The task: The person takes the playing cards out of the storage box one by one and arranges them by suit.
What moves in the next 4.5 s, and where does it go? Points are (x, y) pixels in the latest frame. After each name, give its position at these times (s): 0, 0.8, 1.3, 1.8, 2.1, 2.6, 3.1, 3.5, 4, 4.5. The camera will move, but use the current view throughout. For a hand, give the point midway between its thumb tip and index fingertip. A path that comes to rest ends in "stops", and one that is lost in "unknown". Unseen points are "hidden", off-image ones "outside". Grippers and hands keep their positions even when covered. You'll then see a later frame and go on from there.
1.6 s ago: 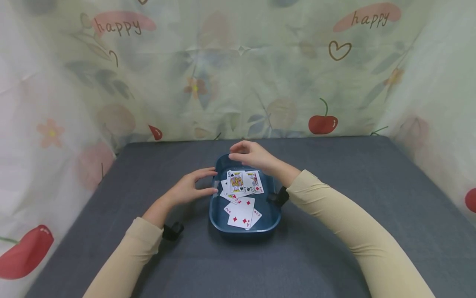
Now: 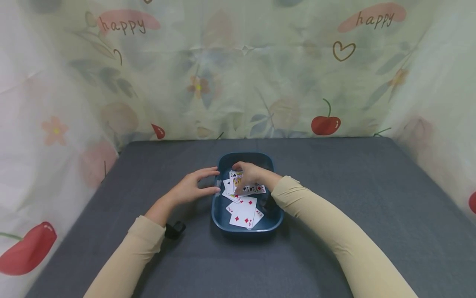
spade face card: (238, 182) (238, 182) (237, 182) (235, 173) (238, 164) (251, 156) (274, 156) (290, 160) (299, 169) (298, 177)
right hand: (234, 178) (233, 180) (232, 178) (232, 169) (235, 161) (247, 153) (269, 152) (284, 156) (293, 165) (291, 173)

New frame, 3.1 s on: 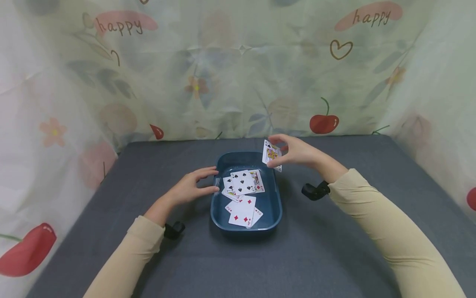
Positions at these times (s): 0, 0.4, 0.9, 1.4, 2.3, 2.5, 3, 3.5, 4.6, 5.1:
spade face card: (272, 156) (288, 159) (297, 169) (296, 176) stops
right hand: (267, 152) (283, 155) (291, 164) (290, 172) (288, 171) (285, 163) (261, 151) (232, 160) (231, 181) (230, 181)

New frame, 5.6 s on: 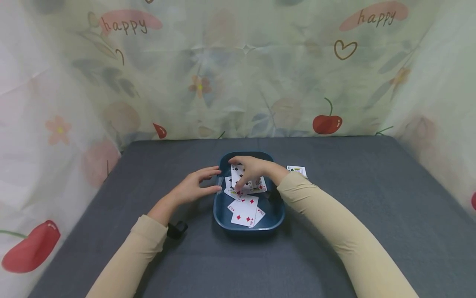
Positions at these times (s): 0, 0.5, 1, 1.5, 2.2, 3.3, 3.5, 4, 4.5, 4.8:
seven of spades card: (240, 176) (242, 169) (256, 162) (280, 160) (299, 173) stops
right hand: (232, 173) (233, 166) (246, 159) (269, 158) (289, 168) (287, 170) (283, 163) (253, 157) (236, 163) (232, 170)

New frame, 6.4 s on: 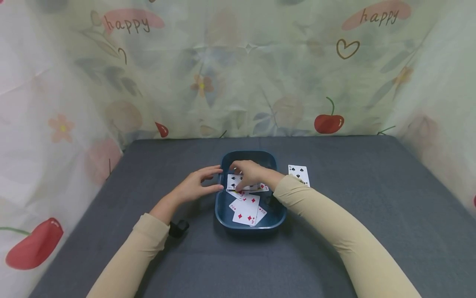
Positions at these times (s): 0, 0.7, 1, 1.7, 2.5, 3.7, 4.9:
eight of spades card: (239, 182) (246, 164) (260, 159) (298, 160) (300, 171) (299, 177) (299, 177)
right hand: (233, 178) (240, 157) (254, 152) (293, 151) (298, 165) (293, 150) (238, 161)

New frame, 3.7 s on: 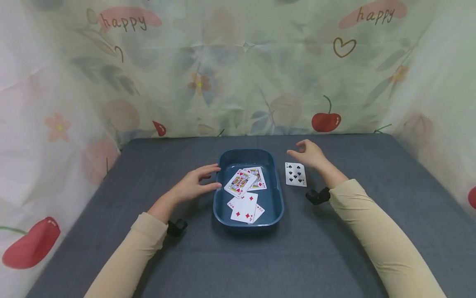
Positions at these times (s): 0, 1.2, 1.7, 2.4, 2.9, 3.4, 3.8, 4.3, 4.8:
king of hearts card: (240, 183) (240, 183) (240, 183) (237, 182) (236, 180) (237, 171) (244, 164) (259, 161) (287, 159)
right hand: (291, 149) (236, 159) (235, 173) (236, 179) (235, 178) (236, 167) (243, 162) (258, 159) (285, 158)

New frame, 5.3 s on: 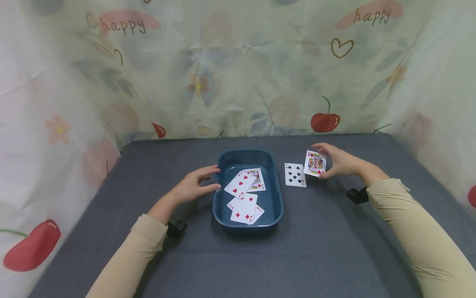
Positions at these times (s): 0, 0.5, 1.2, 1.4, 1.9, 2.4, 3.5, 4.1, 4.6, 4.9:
king of hearts card: (315, 164) (320, 171) stops
three of hearts card: (240, 184) (240, 184) (240, 184) (240, 184) (240, 184) (240, 184) (237, 184) (237, 183) (234, 180) (234, 172)
right hand: (312, 162) (318, 169) (317, 167) (305, 160) (264, 151) (237, 155) (239, 184) (240, 183) (237, 180) (237, 172)

